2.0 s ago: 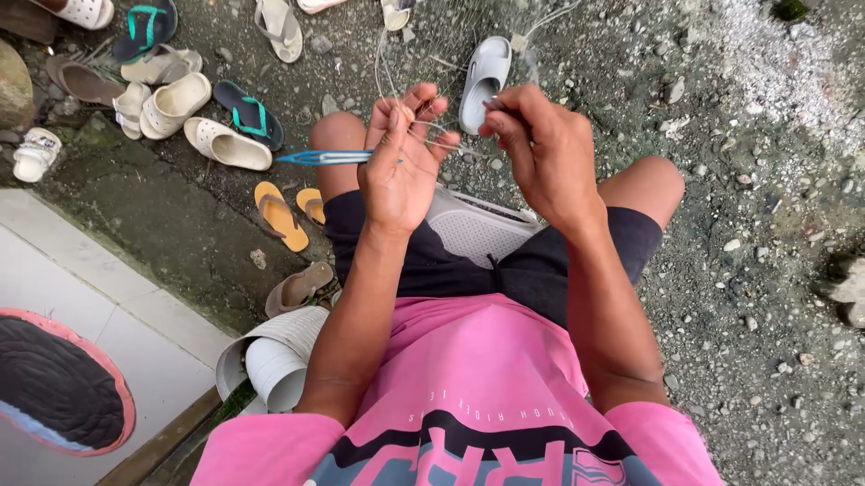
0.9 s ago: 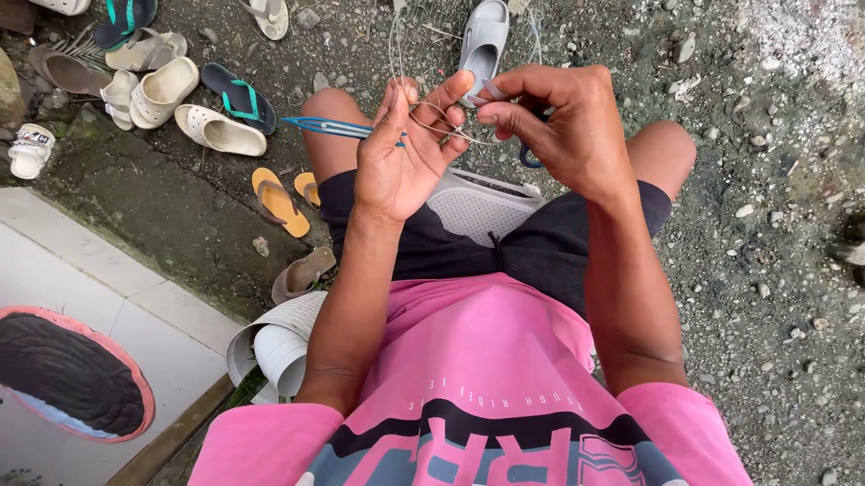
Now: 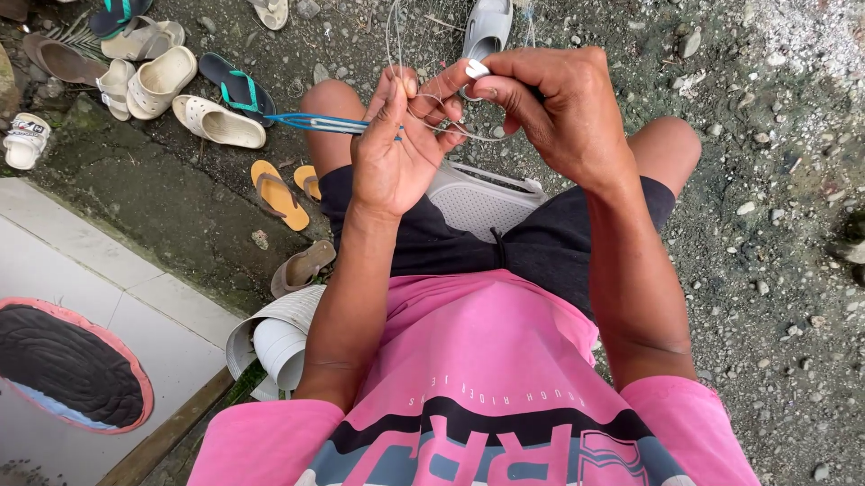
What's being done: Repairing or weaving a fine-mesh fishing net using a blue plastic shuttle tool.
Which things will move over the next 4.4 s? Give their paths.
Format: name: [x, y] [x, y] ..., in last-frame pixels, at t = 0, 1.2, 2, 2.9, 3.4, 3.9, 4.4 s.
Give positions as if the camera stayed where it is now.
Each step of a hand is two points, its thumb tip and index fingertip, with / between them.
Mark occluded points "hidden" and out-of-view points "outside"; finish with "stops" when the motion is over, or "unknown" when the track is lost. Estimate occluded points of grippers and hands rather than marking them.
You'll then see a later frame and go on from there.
blue plastic netting shuttle: [331, 124] [336, 132] [333, 130] [325, 162] [322, 162] [329, 155] [309, 138]
blue-handled scissors: [503, 97] [499, 104] [521, 115] [520, 113] [525, 130] [502, 110] [532, 115]
white fine-mesh fishing net with edge cord: [403, 43] [399, 47] [394, 47] [393, 54] [392, 60] [401, 58] [378, 43]
left hand: [399, 85]/[410, 98] [400, 93]/[413, 106] [399, 92]/[405, 101] [397, 110]/[410, 111] [393, 112]/[403, 115] [402, 109]/[414, 115] [376, 89]/[386, 93]
right hand: [473, 82]/[475, 91] [464, 101]/[483, 96] [495, 65]/[493, 79] [464, 119]/[478, 104] [471, 128]/[486, 113] [460, 111]/[471, 93] [509, 97]/[521, 99]

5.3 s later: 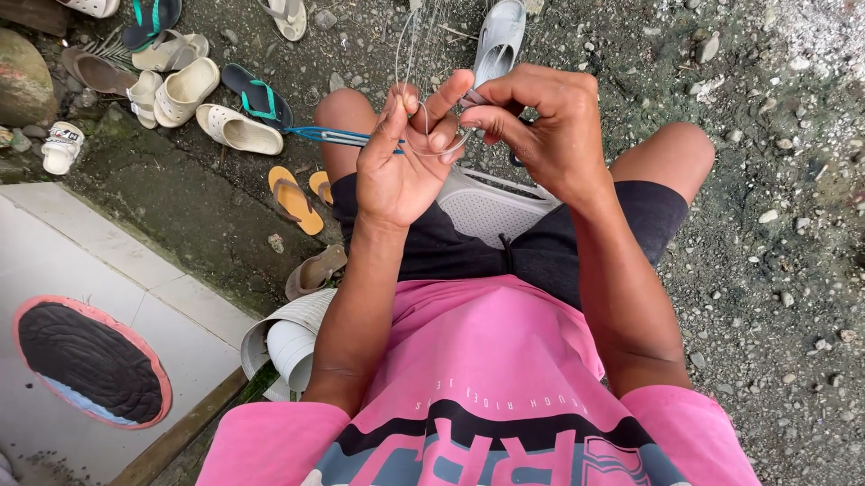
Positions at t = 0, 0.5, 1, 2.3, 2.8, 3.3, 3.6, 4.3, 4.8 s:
blue plastic netting shuttle: [341, 138] [339, 139] [297, 119] [420, 70] [443, 69] [401, 99] [373, 111] [332, 101] [336, 98]
blue-handled scissors: [503, 132] [500, 123] [491, 236] [617, 145] [611, 137] [595, 133] [584, 117] [548, 63] [491, 28]
white fine-mesh fishing net with edge cord: [416, 47] [413, 47] [370, 18] outside outside outside outside outside outside
left hand: [400, 104]/[410, 115] [402, 107]/[410, 115] [360, 75]/[367, 83] [484, 42]/[493, 68] [510, 37]/[542, 43] [460, 50]/[475, 57] [427, 47]/[441, 49] [391, 32]/[409, 37] [402, 39]/[420, 45]
right hand: [458, 118]/[472, 110] [470, 102]/[470, 103] [464, 207]/[469, 207] [629, 95]/[634, 89] [623, 88]/[628, 84] [601, 78]/[609, 72] [553, 84]/[544, 84] [492, 66]/[496, 51] [458, 27]/[464, 8]

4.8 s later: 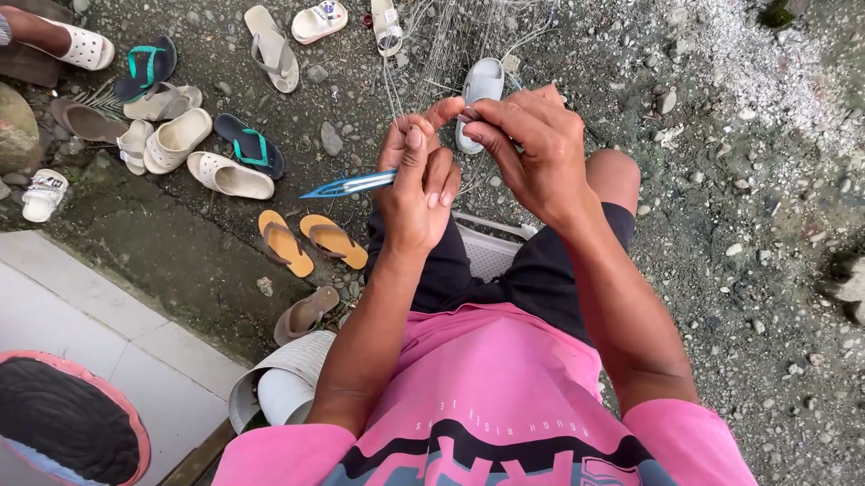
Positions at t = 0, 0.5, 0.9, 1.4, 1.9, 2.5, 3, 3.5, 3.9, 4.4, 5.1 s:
blue plastic netting shuttle: [357, 184] [353, 182] [331, 167] [356, 170] [399, 157] [369, 181] [337, 157] [385, 157] [709, 103] [494, 164] [503, 179]
blue-handled scissors: [497, 132] [493, 123] [506, 164] [522, 197] [537, 212] [531, 196] [498, 243] [477, 290] stops
white fine-mesh fishing net with edge cord: [459, 34] [445, 37] [424, 54] [428, 71] [475, 73] [465, 77] [459, 70] outside outside outside outside
left hand: [417, 133]/[432, 138] [411, 132]/[426, 134] [395, 129]/[409, 141] [413, 139]/[431, 166] [469, 172]/[419, 181] [450, 181]/[413, 185] [410, 156]/[389, 175] [451, 159]/[422, 168] [427, 156]/[388, 139] [484, 202]/[496, 198] [493, 212]/[507, 195]
right hand: [466, 126]/[471, 110] [479, 119]/[475, 109] [479, 136]/[488, 135] [502, 164]/[505, 170] [514, 174]/[517, 181] [506, 172]/[507, 175] [496, 205]/[492, 206] [477, 209]/[494, 179] [693, 104]/[741, 40] [481, 164]/[462, 150] [488, 192]/[463, 164]

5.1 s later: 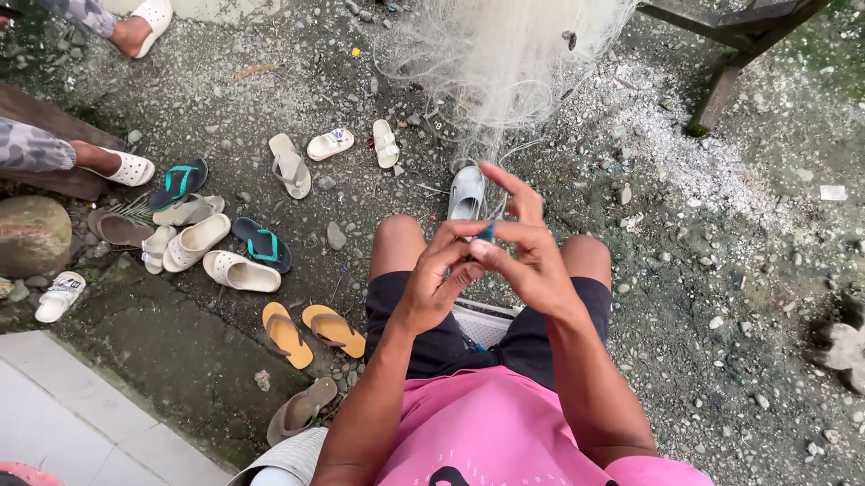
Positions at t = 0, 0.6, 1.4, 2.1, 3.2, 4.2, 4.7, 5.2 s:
blue plastic netting shuttle: [485, 234] [554, 225] [451, 268] [559, 204] [554, 240] [579, 228] [516, 256] [540, 243]
white fine-mesh fishing net with edge cord: [500, 57] [515, 48] [515, 31] outside outside outside outside outside
left hand: [481, 264]/[492, 253] [459, 255]/[454, 240] [488, 307]/[472, 239] [453, 249]/[467, 250] [488, 272]/[497, 268] [474, 264]/[485, 262] [493, 278]/[506, 271] [475, 257]/[479, 242]
right hand: [475, 244]/[455, 224] [544, 230]/[519, 231] [460, 276]/[430, 257] [559, 209]/[532, 219] [572, 227]/[554, 206] [581, 219]/[554, 225] [545, 234]/[502, 235] [519, 238]/[499, 230]

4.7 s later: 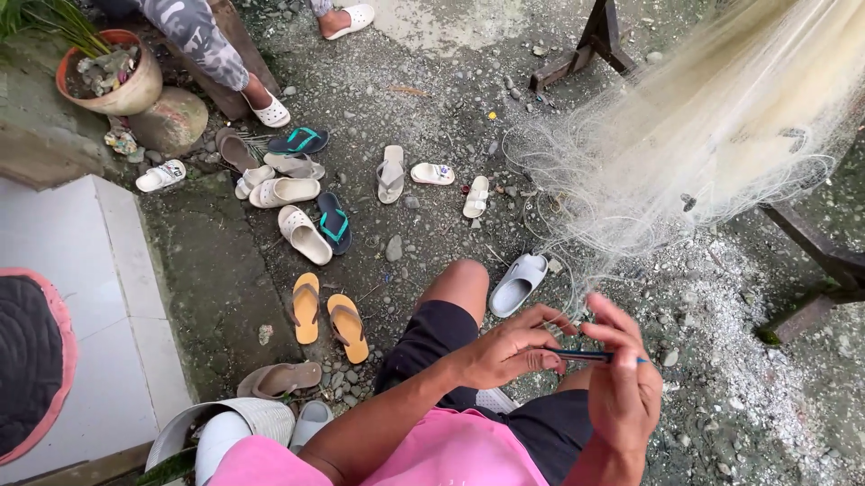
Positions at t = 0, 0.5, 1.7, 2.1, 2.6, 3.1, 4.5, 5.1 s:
blue plastic netting shuttle: [592, 355] [613, 357] [633, 354] [668, 366] [587, 359] [579, 392] [599, 406] [593, 380]
white fine-mesh fishing net with edge cord: [689, 128] [697, 124] [602, 213] [647, 188] [701, 150] [701, 148] [621, 232] [623, 235]
left hand: [555, 363]/[565, 363] [548, 337]/[556, 326] [502, 292]/[509, 288] [499, 290]/[503, 291] [503, 303]/[503, 301] [516, 317]/[516, 319] [548, 334]/[553, 332] [544, 329]/[548, 330]
right hand: [629, 351]/[587, 332] [598, 342]/[581, 326] [690, 351]/[681, 310] [647, 342]/[642, 336] [551, 326]/[554, 320] [543, 357]/[541, 357] [563, 363]/[566, 362] [552, 341]/[574, 323]

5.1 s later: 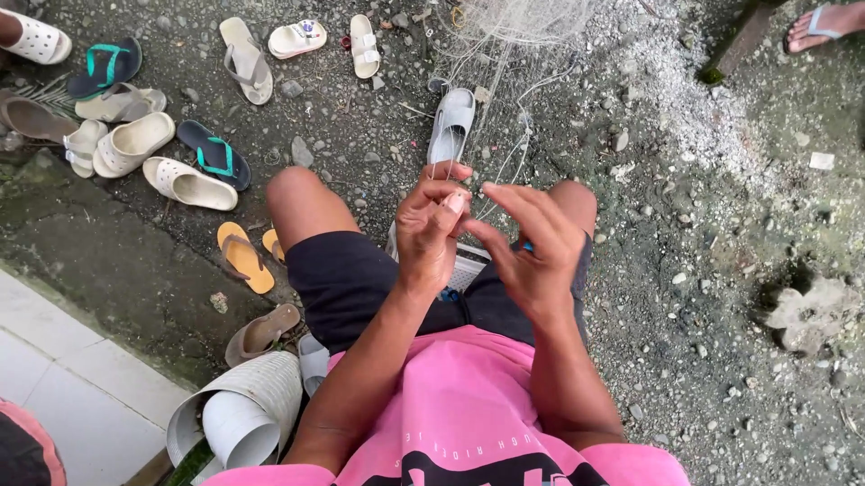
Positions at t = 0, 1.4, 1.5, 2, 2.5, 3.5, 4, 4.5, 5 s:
blue plastic netting shuttle: [527, 247] [588, 213] [586, 213] [584, 218] [579, 219] [588, 222] [598, 214] [601, 217] [529, 233]
white fine-mesh fishing net with edge cord: [514, 24] [488, 59] [489, 64] [504, 82] [492, 94] [478, 104] [480, 103] [483, 98] [447, 105]
left hand: [459, 201]/[465, 199] [416, 137]/[439, 152] [425, 135]/[443, 160] [488, 196]/[447, 176] [474, 187]/[444, 173] [447, 195]/[430, 183] [465, 223]/[443, 214] [472, 226]/[449, 221] [453, 220]/[424, 215]
right hand: [467, 218]/[484, 186] [569, 202]/[568, 201] [564, 203]/[563, 202] [566, 214]/[564, 210] [563, 214]/[563, 213] [579, 210]/[580, 212] [587, 197]/[586, 196] [575, 195]/[575, 193] [467, 204]/[473, 196]

